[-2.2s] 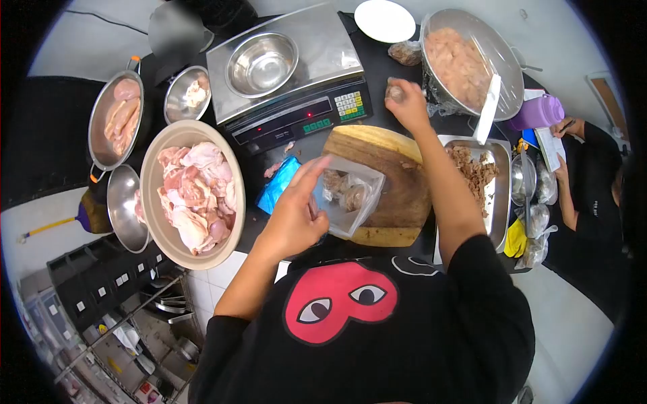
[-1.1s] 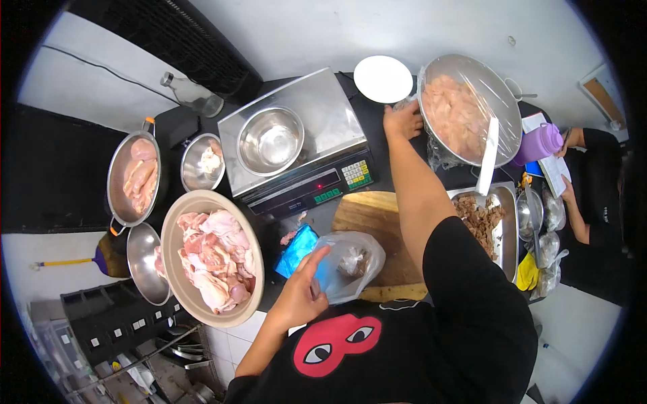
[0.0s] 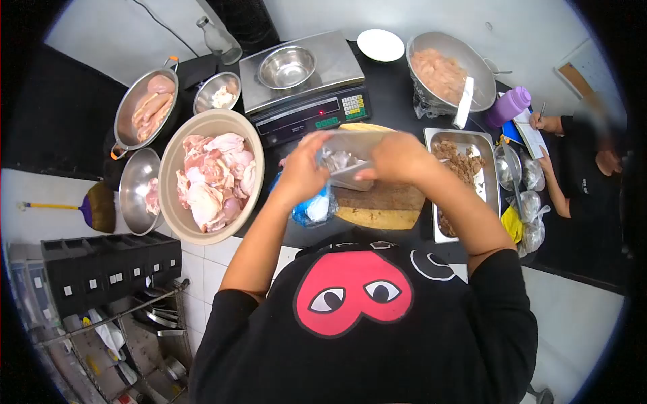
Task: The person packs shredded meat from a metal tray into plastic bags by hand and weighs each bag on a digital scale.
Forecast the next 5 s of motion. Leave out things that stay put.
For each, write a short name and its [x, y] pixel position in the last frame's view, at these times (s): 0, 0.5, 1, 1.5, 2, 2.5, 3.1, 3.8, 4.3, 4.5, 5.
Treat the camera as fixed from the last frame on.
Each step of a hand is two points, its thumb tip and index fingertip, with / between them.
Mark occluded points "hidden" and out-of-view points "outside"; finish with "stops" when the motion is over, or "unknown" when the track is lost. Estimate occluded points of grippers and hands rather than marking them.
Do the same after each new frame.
clear plastic bag of meat packets: [348, 162] [345, 183] [333, 179] [339, 185] [325, 172] [327, 177] [358, 191] [368, 189] [371, 190] [372, 190] [362, 183]
left hand: [319, 166]/[331, 135] [316, 172]/[328, 161] [347, 199]/[340, 177] [330, 190]/[327, 175] [339, 189]/[333, 182] [301, 200]/[300, 199] [359, 174]/[361, 181] [361, 175]/[361, 173] [360, 176]/[360, 177] [362, 176]/[362, 178] [361, 179]/[360, 171]
right hand: [370, 174]/[383, 159] [364, 186]/[359, 155] [353, 181]/[354, 176] [348, 173]/[346, 165] [345, 186]/[342, 176] [351, 187]/[352, 185] [362, 170]/[364, 174] [370, 164]/[369, 160] [364, 166]/[367, 165] [364, 168]/[366, 165] [361, 196]/[364, 179]

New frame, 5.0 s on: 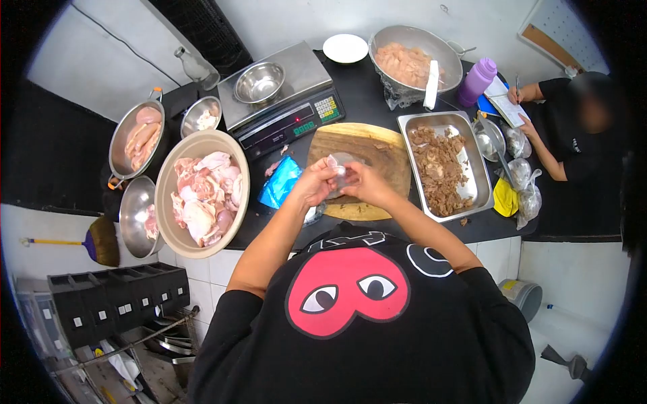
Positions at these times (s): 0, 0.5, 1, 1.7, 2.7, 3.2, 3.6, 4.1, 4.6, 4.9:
clear plastic bag of meat packets: [341, 175] [337, 173] [337, 174] [347, 186] [335, 185] [335, 184] [335, 185] [337, 193] [511, 207] [514, 221]
left hand: [338, 170]/[335, 163] [331, 169]/[333, 165] [330, 164]/[334, 168] [340, 172]/[341, 176] [333, 170]/[334, 176] [317, 176]/[312, 176] [318, 182]/[314, 185] [308, 179]/[308, 184] [300, 189]/[300, 194] [321, 189]/[319, 194]
right hand: [342, 188]/[342, 172] [340, 175]/[341, 168] [343, 175]/[348, 173] [342, 170]/[335, 167] [337, 184]/[341, 174] [347, 186]/[351, 185] [332, 187]/[330, 182] [335, 183]/[340, 178] [520, 208]/[523, 201] [524, 219]/[526, 215]

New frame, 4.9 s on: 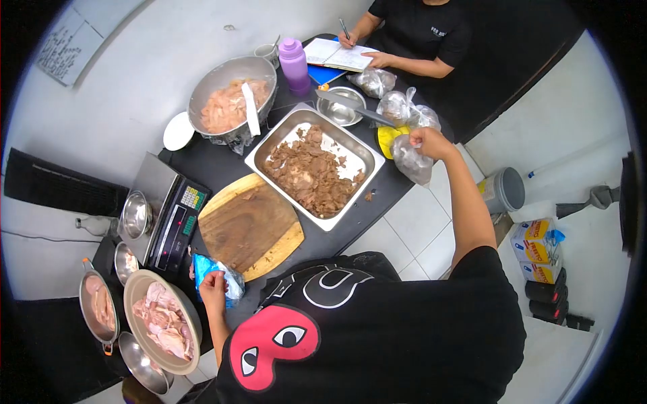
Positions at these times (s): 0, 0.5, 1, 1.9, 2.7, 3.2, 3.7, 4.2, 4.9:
clear plastic bag of meat packets: [412, 160] [403, 150] stops
small clear plastic bag: hidden hidden hidden hidden [207, 277] [214, 276] [231, 280] [217, 270] [239, 275]
left hand: [220, 272]/[222, 275] [222, 270]/[224, 273] [202, 297]/[195, 294] [208, 301]/[194, 296] [221, 295]/[188, 277] [190, 270]/[199, 269] [213, 283]/[223, 283] [222, 273]/[218, 270] [202, 271]/[192, 269]
right hand: [419, 151]/[417, 145] [417, 141]/[417, 140] [418, 138]/[409, 120] [220, 283]/[219, 279] [188, 257]/[194, 255] [208, 257]/[207, 238] [212, 247]/[221, 251] [210, 266]/[217, 269] [215, 253]/[221, 254]

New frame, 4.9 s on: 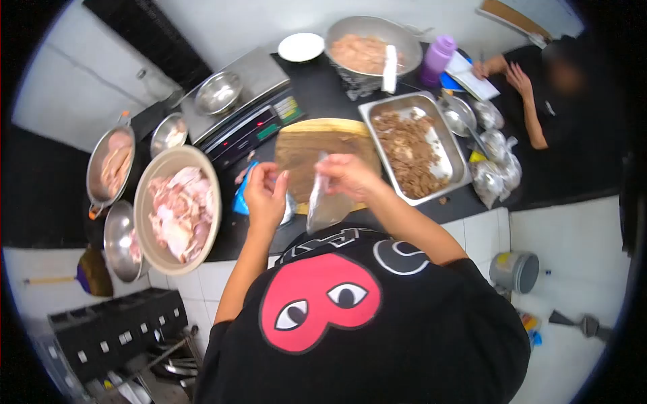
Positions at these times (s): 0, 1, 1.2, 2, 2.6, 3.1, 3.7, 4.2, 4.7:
small clear plastic bag: [328, 199] [314, 186] [324, 170] [376, 162] [424, 161] [466, 151] [437, 143] [441, 153] [439, 156]
left hand: [287, 175]/[278, 167] [280, 164]/[282, 169] [319, 190]/[325, 185] [363, 212]/[391, 199] [243, 216]/[244, 198] [218, 224]/[210, 207] [218, 219]/[209, 205] [227, 215]/[223, 203] [229, 212]/[229, 203]
right hand: [318, 164]/[320, 169] [327, 179]/[321, 172] [336, 169]/[326, 155] [363, 140]/[355, 130] [408, 150]/[413, 149] [449, 133]/[452, 129] [429, 128]/[426, 129] [427, 154]/[422, 140] [424, 159]/[426, 150]

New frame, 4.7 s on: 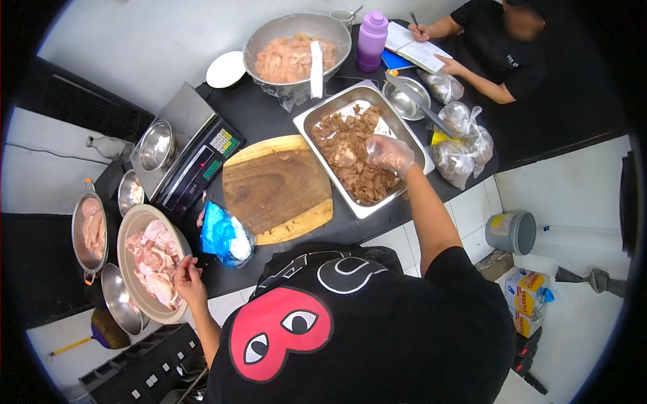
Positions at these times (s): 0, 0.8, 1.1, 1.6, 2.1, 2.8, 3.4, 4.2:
small clear plastic bag: [389, 154] [404, 152] [363, 156] [351, 164] [383, 153] [373, 145] [348, 173] [344, 171]
left hand: [191, 265]/[189, 256] [194, 263]/[193, 256] [194, 261]/[194, 253] [197, 258]/[197, 250] [227, 232]/[229, 225] [358, 160]/[362, 157] [326, 152]/[349, 154] [347, 142]/[347, 143]
right hand: [371, 161]/[374, 150] [380, 141]/[379, 131] [340, 160]/[347, 146] [333, 165]/[337, 155] [383, 128]/[375, 122] [383, 113]/[367, 105] [358, 150]/[334, 144] [351, 159]/[329, 147]

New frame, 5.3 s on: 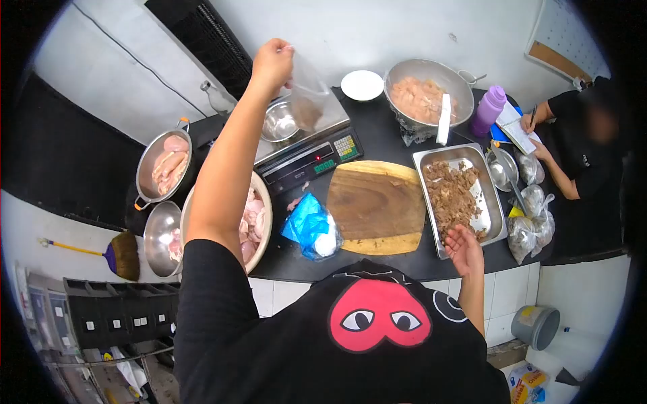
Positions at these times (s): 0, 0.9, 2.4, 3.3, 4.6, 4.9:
small clear plastic bag: [306, 96] [275, 130] [274, 115] [371, 218] [372, 214] [360, 196]
left hand: [294, 47]/[294, 51] [224, 159]/[220, 156] [271, 102]/[267, 81] [355, 222]/[367, 203] [365, 217]/[375, 200] [340, 192]/[350, 167]
right hand: [466, 229]/[457, 228] [461, 224]/[455, 223] [464, 223]/[460, 220] [398, 237]/[388, 229] [378, 222]/[375, 214] [455, 202]/[456, 195]

